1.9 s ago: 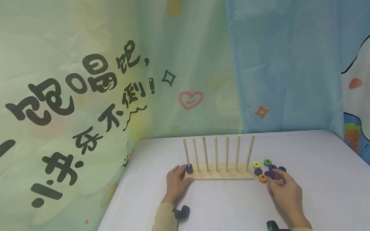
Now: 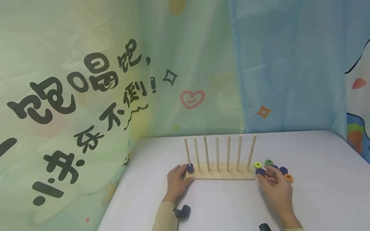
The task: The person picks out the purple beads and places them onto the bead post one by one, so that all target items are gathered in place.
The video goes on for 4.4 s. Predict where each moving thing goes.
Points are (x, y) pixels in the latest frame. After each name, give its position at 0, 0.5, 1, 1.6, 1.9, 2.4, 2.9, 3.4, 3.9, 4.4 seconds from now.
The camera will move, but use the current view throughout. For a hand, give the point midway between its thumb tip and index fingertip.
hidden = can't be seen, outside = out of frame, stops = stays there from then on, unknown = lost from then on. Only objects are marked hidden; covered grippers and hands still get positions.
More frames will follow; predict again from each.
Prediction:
purple bead: (261, 172) (238, 174) (223, 168) (203, 162) (196, 155) (190, 141) (188, 137) (186, 137) (187, 140) (190, 163)
right hand: (264, 169) (241, 172) (225, 167) (205, 162) (199, 155) (193, 140) (191, 136) stops

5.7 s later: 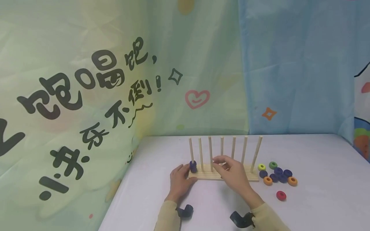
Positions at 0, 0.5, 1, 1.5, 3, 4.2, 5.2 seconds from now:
purple bead: (283, 179) (283, 179) hidden hidden (281, 180) (280, 178) (253, 179)
right hand: (217, 161) (233, 169) (265, 167) (277, 169) (283, 177) (280, 176) (253, 176)

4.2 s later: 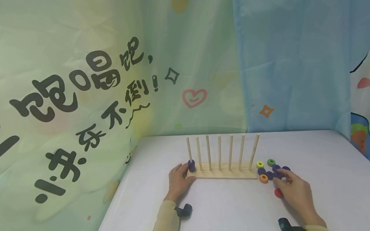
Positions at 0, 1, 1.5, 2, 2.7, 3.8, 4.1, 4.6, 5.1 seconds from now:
purple bead: (277, 175) (251, 177) (239, 179) (228, 177) (206, 164) (191, 138) (189, 136) (188, 136) (191, 160)
right hand: (278, 173) (251, 174) (241, 177) (230, 174) (208, 163) (195, 137) stops

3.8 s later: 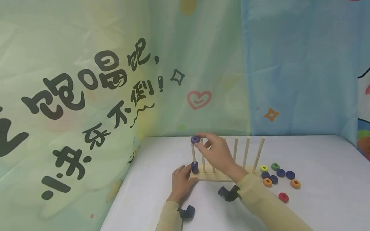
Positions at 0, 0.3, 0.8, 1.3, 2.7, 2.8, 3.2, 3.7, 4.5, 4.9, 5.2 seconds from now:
purple bead: (195, 139) (193, 138) (192, 138) (194, 161) stops
purple bead: (274, 180) (274, 180) (274, 180) (274, 180) (274, 180) (274, 180) (274, 180) (274, 180) (275, 180) (278, 176) (279, 173)
right hand: (199, 139) (197, 137) (195, 137) (197, 139) (270, 168) (272, 167) (281, 166) (281, 173) (277, 177) (279, 174) (279, 169)

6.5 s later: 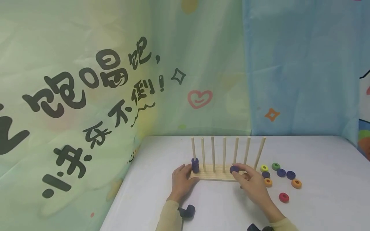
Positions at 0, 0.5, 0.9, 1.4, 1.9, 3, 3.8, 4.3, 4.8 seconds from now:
purple bead: (235, 169) (221, 162) (210, 152) (199, 141) (195, 135) (193, 150) (194, 157) stops
right hand: (236, 167) (223, 160) (212, 150) (202, 141) (198, 135) (196, 139) (239, 158) (291, 165) (298, 166)

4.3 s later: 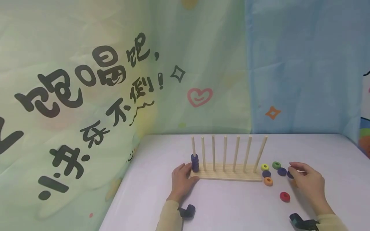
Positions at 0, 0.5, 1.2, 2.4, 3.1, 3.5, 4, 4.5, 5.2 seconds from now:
purple bead: (290, 174) (290, 174) (291, 173) (292, 170) (270, 169) (259, 171) (246, 174) (238, 174) (224, 169)
right hand: (291, 164) (299, 165) (296, 170) (295, 167) (271, 166) (259, 168) (247, 170) (238, 170) (225, 167)

